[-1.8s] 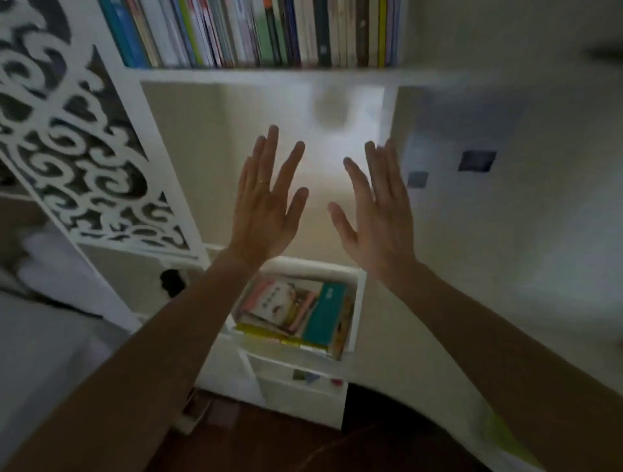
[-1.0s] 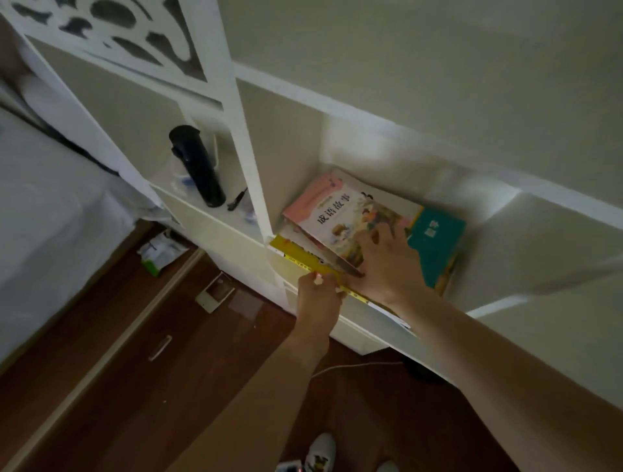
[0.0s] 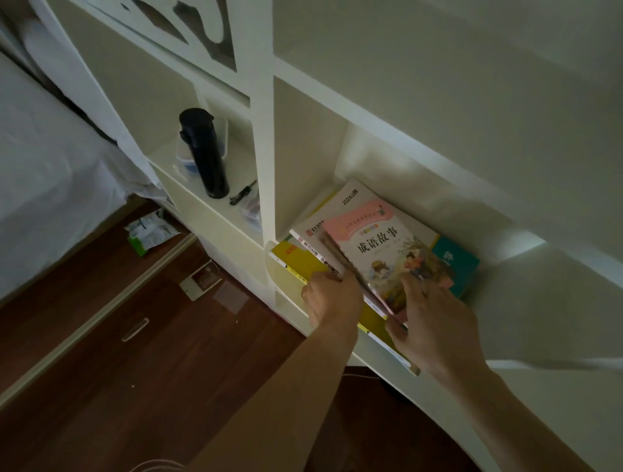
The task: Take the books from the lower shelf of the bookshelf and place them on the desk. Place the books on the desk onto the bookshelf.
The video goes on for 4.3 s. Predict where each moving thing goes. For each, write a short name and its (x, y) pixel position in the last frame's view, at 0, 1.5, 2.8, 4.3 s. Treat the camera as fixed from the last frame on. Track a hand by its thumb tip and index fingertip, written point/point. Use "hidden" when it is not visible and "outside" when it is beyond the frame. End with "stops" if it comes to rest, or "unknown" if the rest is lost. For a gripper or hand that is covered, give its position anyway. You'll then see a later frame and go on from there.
pink-covered storybooks: (386, 255) outside outside hidden
white-teal and yellow workbooks: (336, 238) (388, 279) (388, 279) (373, 264)
left hand: (348, 274)/(345, 283) outside/(562, 457) outside (330, 323)/(337, 326)
right hand: (390, 325)/(409, 284) outside outside (367, 328)/(383, 302)

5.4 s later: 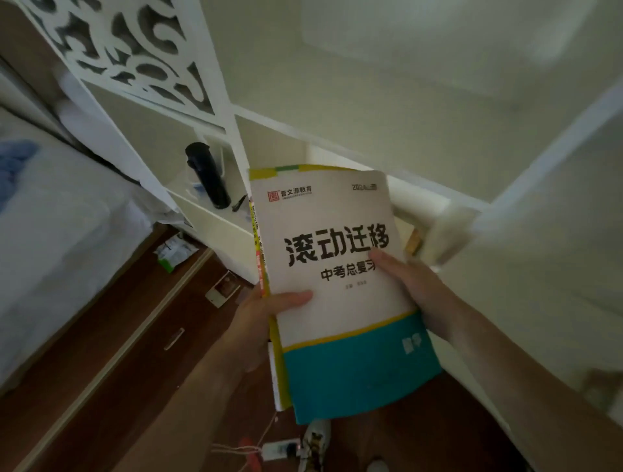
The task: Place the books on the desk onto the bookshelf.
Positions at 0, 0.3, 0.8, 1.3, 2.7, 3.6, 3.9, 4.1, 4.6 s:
white-teal and yellow workbooks: (343, 287) (431, 381) (567, 349) (571, 361) hidden hidden hidden hidden hidden
left hand: (316, 304)/(313, 271) (392, 379)/(387, 338) (515, 338)/(512, 327) (520, 348)/(524, 327) unknown
right hand: (369, 251)/(364, 249) (466, 378)/(458, 366) (601, 378)/(604, 356) (588, 367)/(595, 361) unknown

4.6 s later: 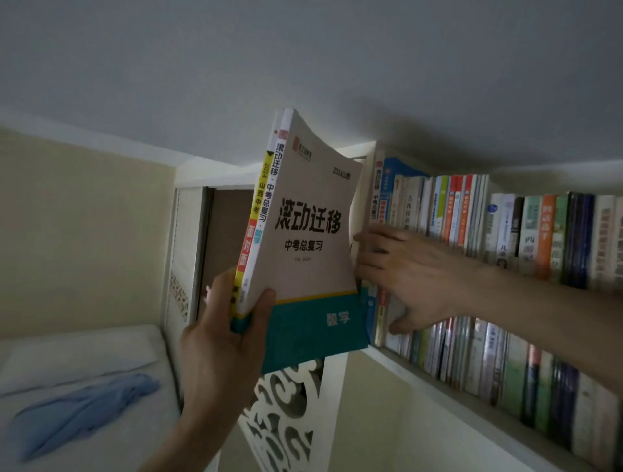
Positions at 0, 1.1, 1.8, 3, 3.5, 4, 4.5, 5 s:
white-teal and yellow workbooks: (302, 248) (358, 237) (379, 234) (372, 248) (371, 246) (387, 243) (372, 230) (378, 190)
left hand: (269, 293)/(255, 282) (344, 278)/(331, 261) (389, 265)/(391, 253) (370, 262)/(390, 283) (367, 263)/(388, 291) (374, 257)/(404, 292) (367, 274)/(350, 235) (381, 283)/(371, 252)
right hand: (393, 333)/(369, 277) (405, 317)/(390, 280) (415, 301)/(391, 236) (383, 243)/(353, 220) (381, 244)/(358, 225) (394, 244)/(371, 220) (380, 261)/(346, 214) (372, 260)/(357, 215)

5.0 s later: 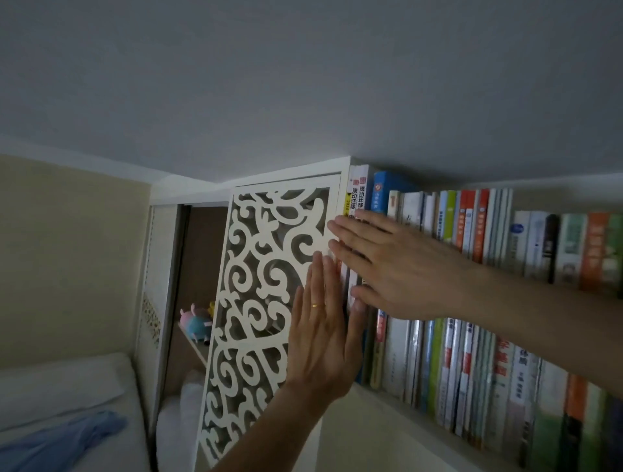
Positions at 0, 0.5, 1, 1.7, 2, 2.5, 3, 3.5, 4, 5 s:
white-teal and yellow workbooks: (352, 209) (354, 222) (349, 272) stops
left hand: (359, 309)/(347, 276) (392, 336)/(350, 277) outside unknown
right hand: (347, 285)/(331, 236) (375, 296)/(351, 244) outside unknown

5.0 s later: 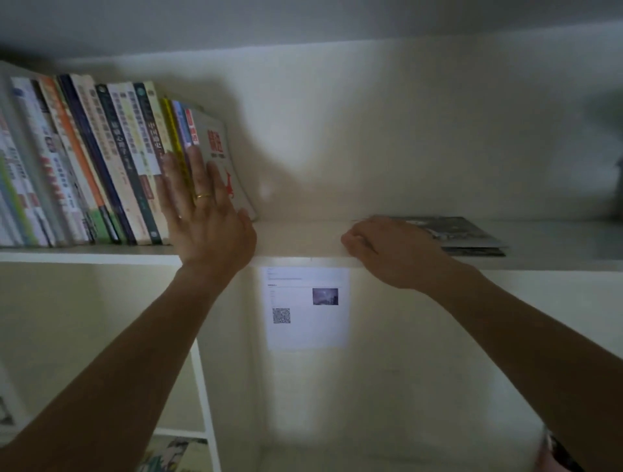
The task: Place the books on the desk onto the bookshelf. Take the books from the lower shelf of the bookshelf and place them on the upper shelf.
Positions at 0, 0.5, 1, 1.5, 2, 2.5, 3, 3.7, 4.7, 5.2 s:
cream-covered book bunch: (195, 457) (195, 457) (195, 457) outside outside outside outside outside outside outside
left hand: (237, 208)/(204, 162) (211, 286)/(194, 241) outside outside outside outside outside outside outside outside
right hand: (348, 237)/(356, 247) (211, 283)/(219, 255) outside outside outside outside outside outside outside outside

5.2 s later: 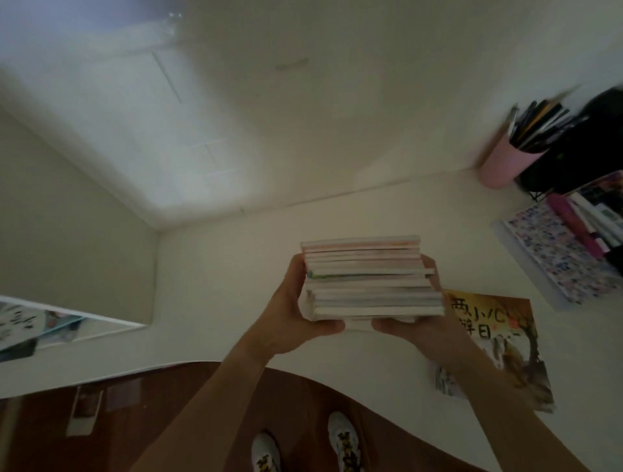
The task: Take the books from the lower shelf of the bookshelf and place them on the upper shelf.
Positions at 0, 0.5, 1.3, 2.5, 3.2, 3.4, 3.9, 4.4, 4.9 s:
cream-covered book bunch: (376, 306) (367, 310) (363, 311) hidden hidden hidden hidden hidden hidden
left hand: (338, 323)/(323, 257) (307, 253)/(305, 228) (338, 330)/(314, 278) unknown
right hand: (379, 325)/(395, 269) (412, 275)/(403, 241) (365, 328)/(376, 279) unknown

